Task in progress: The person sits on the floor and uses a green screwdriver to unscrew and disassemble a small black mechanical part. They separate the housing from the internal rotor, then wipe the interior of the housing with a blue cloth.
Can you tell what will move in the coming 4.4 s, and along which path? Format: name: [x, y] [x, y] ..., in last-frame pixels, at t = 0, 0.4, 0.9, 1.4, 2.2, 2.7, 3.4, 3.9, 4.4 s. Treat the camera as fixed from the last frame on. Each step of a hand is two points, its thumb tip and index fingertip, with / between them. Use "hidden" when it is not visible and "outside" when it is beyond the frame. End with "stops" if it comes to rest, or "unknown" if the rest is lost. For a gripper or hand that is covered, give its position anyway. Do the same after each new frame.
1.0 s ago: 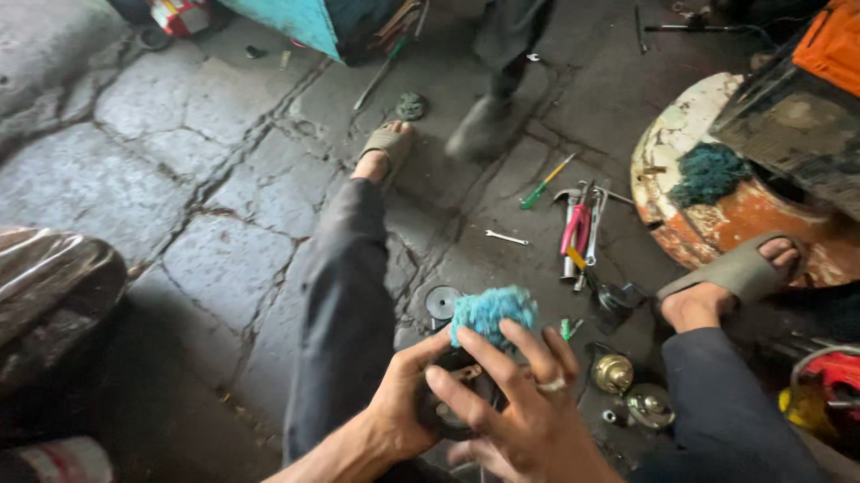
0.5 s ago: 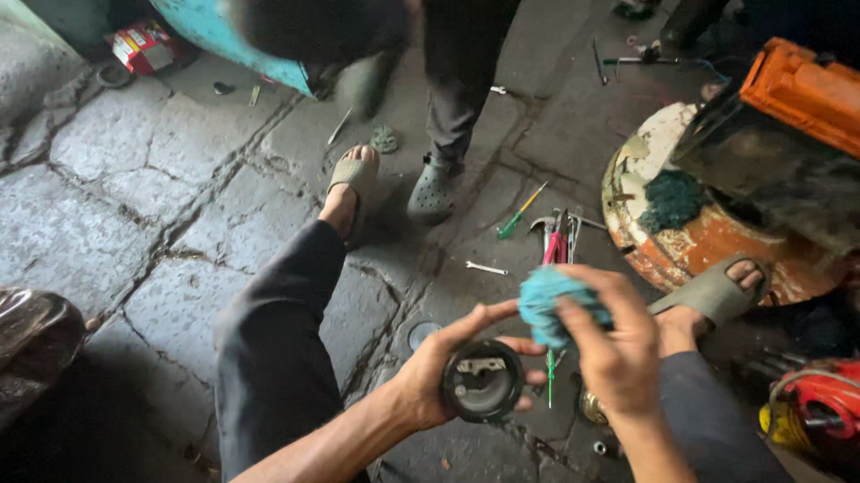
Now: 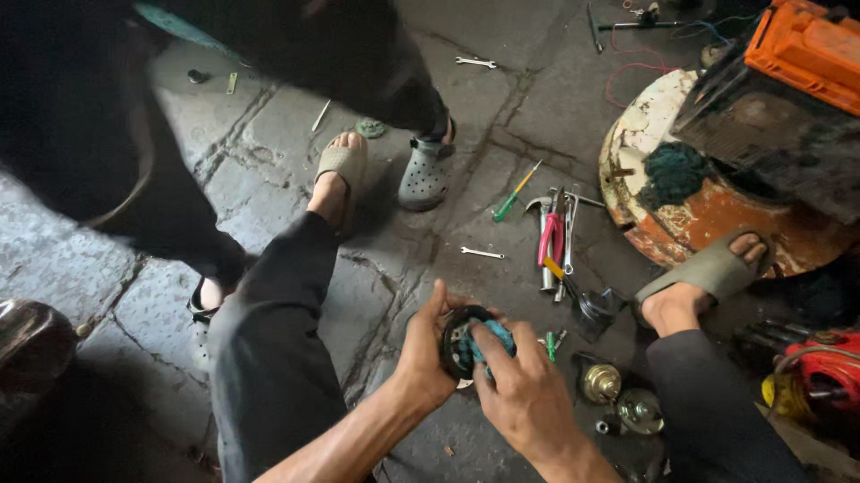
light blue cleaning cloth: [489, 342] [471, 387] [469, 413] [554, 351] [577, 324] [537, 321] [532, 325] [475, 352] [562, 332]
left hand: [438, 282]/[473, 303] [451, 284]/[456, 306] [446, 274]/[447, 298] [444, 270]/[447, 292] [433, 271]/[453, 291] [449, 277]/[478, 290] [461, 290]/[487, 305] [466, 292]/[493, 315] [458, 289]/[488, 311]
right hand: [478, 367]/[478, 325] [470, 395]/[463, 351] [474, 405]/[455, 360] [576, 359]/[571, 334] [611, 336]/[607, 295] [531, 355]/[543, 286] [537, 348]/[537, 298] [484, 381]/[465, 341] [572, 365]/[550, 338]

